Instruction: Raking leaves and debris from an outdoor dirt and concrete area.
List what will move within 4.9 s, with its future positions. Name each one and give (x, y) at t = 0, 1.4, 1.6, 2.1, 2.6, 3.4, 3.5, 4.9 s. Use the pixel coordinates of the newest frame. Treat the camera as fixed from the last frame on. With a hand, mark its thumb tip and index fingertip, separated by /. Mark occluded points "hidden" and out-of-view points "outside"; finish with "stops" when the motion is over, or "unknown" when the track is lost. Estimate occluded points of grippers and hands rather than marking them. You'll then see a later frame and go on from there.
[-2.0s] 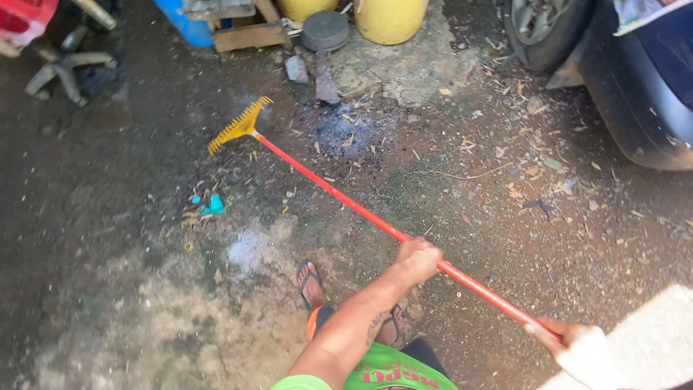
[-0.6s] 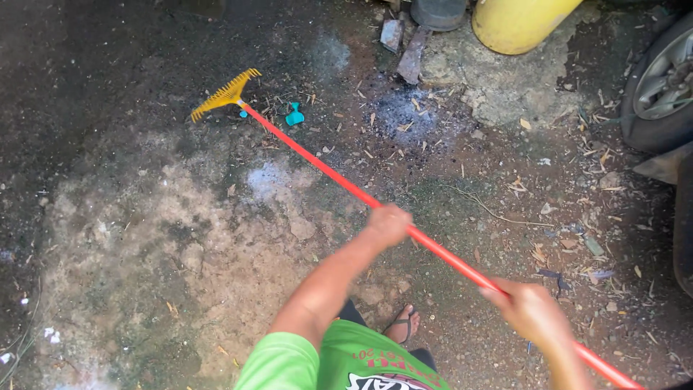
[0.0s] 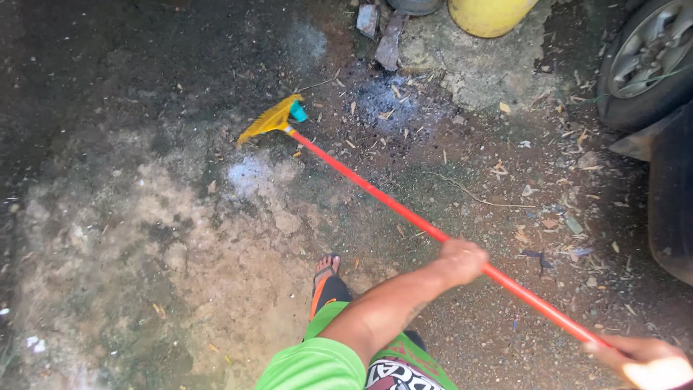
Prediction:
rake with red handle and yellow head: (406, 213) (375, 221) (375, 233) (384, 232) (427, 253) (409, 239) (428, 242) (403, 180)
left hand: (468, 266)/(469, 266) (418, 242)/(407, 239) (408, 256)/(401, 254) (420, 255)/(414, 253) (469, 281)/(463, 276) (412, 248)/(408, 235) (450, 265)/(442, 257) (420, 204)/(422, 207)
right hand: (578, 345)/(579, 335) (489, 289)/(493, 281) (488, 311)/(491, 301) (548, 323)/(549, 311) (574, 356)/(578, 341) (509, 317)/(517, 321) (565, 342)/(573, 349) (521, 295)/(528, 300)

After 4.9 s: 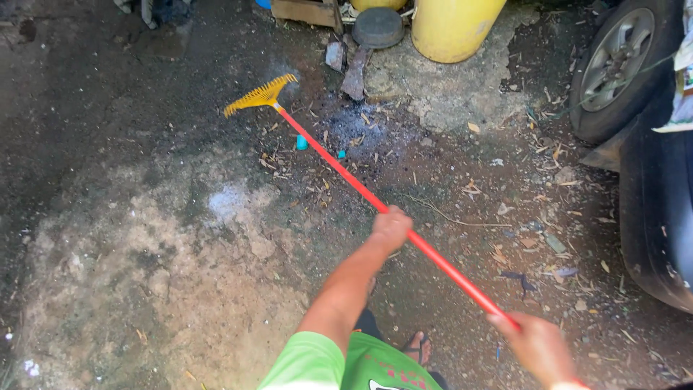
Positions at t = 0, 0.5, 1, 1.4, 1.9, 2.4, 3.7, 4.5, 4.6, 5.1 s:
rake with red handle and yellow head: (379, 206) (338, 201) (328, 189) (372, 236) (353, 253) (366, 246) (447, 294) (450, 313) (462, 320) (408, 301)
left hand: (398, 229)/(400, 232) (361, 230)/(359, 223) (354, 219)/(352, 211) (404, 276)/(401, 269) (377, 278)/(378, 274) (387, 271)/(386, 268) (457, 307)/(446, 302) (464, 336)/(461, 334) (487, 358)/(486, 357) (418, 312)/(416, 310)
right hand: (495, 319)/(505, 324) (416, 287)/(421, 283) (410, 268)/(413, 267) (487, 352)/(492, 341) (447, 351)/(455, 351) (456, 358)/(460, 355) outside outside outside outside

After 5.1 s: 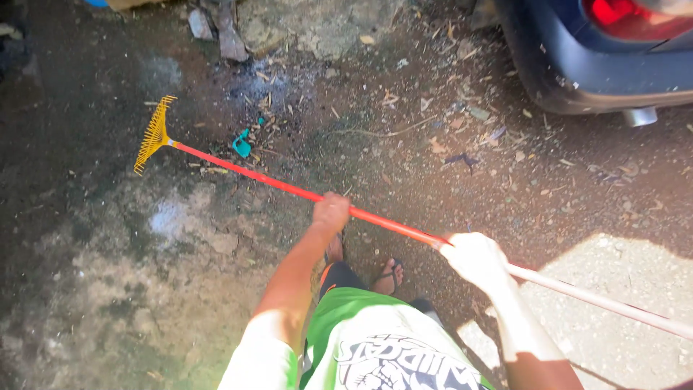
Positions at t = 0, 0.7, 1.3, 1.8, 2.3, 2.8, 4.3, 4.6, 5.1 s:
rake with red handle and yellow head: (325, 200) (359, 207) (386, 249) (358, 237) (446, 242) (371, 243) (413, 221) (389, 208) (281, 144)
left hand: (348, 210)/(347, 210) (400, 220)/(396, 222) (432, 265)/(426, 269) (380, 255)/(371, 238) (483, 269)/(476, 254) (393, 252)/(383, 239) (457, 233)/(436, 220) (448, 226)/(430, 218) (300, 161)/(283, 139)
right hand: (439, 249)/(456, 257) (504, 272)/(517, 278) (521, 331)/(553, 355) (404, 273)/(409, 270) (556, 304)/(552, 294) (444, 281)/(443, 270) (508, 264)/(505, 256) (497, 263)/(499, 258) (326, 171)/(333, 169)

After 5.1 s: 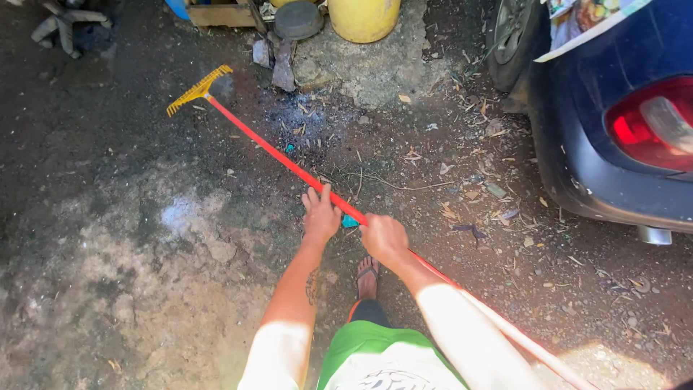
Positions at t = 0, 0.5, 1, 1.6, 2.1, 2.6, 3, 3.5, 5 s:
rake with red handle and yellow head: (325, 192) (354, 183) (310, 173) (381, 196) (390, 223) (442, 249) (409, 216) (422, 211) (433, 230)
left hand: (336, 210)/(326, 186) (371, 209)/(365, 180) (316, 189)/(312, 173) (393, 214)/(388, 203) (386, 226)/(380, 222) (469, 270)/(454, 269) (422, 228)/(412, 227) (444, 242)/(437, 241) (434, 235)/(422, 233)
right hand: (361, 230)/(368, 228) (419, 232)/(421, 225) (360, 212)/(365, 204) (478, 257)/(480, 248) (466, 281)/(471, 280) (540, 339)/(568, 363) (472, 277)/(487, 292) (507, 299)/(519, 312) (497, 290)/(503, 294)

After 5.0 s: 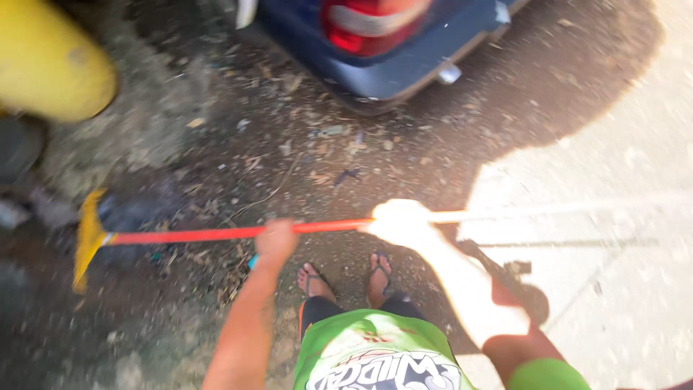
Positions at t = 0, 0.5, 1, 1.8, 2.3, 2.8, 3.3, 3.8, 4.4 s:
rake with red handle and yellow head: (287, 229) (390, 233) (317, 237) (392, 244) (373, 246) (459, 244) (396, 263) (403, 263) (480, 213)
left hand: (299, 225)/(291, 230) (396, 230)/(390, 231) (331, 229)/(323, 234) (395, 250)/(392, 246) (376, 251)/(371, 246) (483, 247)/(471, 239) (392, 265)/(383, 261) (387, 270)/(369, 262) (519, 211)/(500, 205)
right hand: (359, 235)/(369, 230) (485, 240)/(498, 249) (395, 246)/(404, 242) (474, 250)/(478, 249) (436, 249)/(436, 245) (540, 244)/(533, 236) (455, 254)/(451, 248) (450, 259)/(446, 252) (601, 194)/(592, 187)

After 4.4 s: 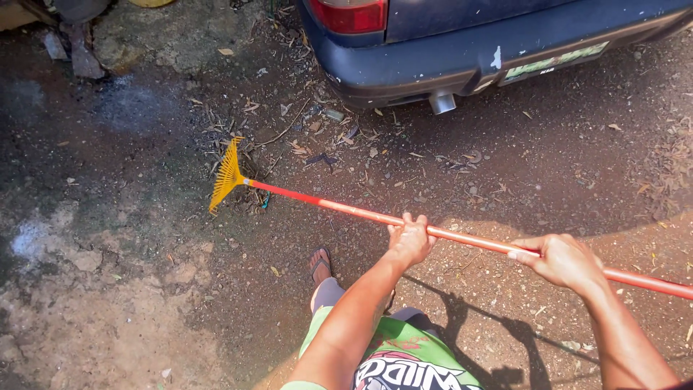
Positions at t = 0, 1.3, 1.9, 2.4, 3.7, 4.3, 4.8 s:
rake with red handle and yellow head: (395, 222) (315, 113) (271, 18) (266, 41) (314, 129) (308, 143) (298, 150)
left hand: (431, 239)/(420, 227) (333, 134)/(327, 125) (291, 70)/(292, 42) (282, 93)/(286, 65) (327, 186)/(332, 171) (326, 185)/(330, 171) (302, 164)/(306, 147)
right hand: (507, 256)/(509, 251) (374, 187)/(375, 163) (289, 71)/(295, 56) (272, 87)/(276, 77) (342, 232)/(347, 220) (328, 213)/(332, 197) (305, 200)/(311, 174)

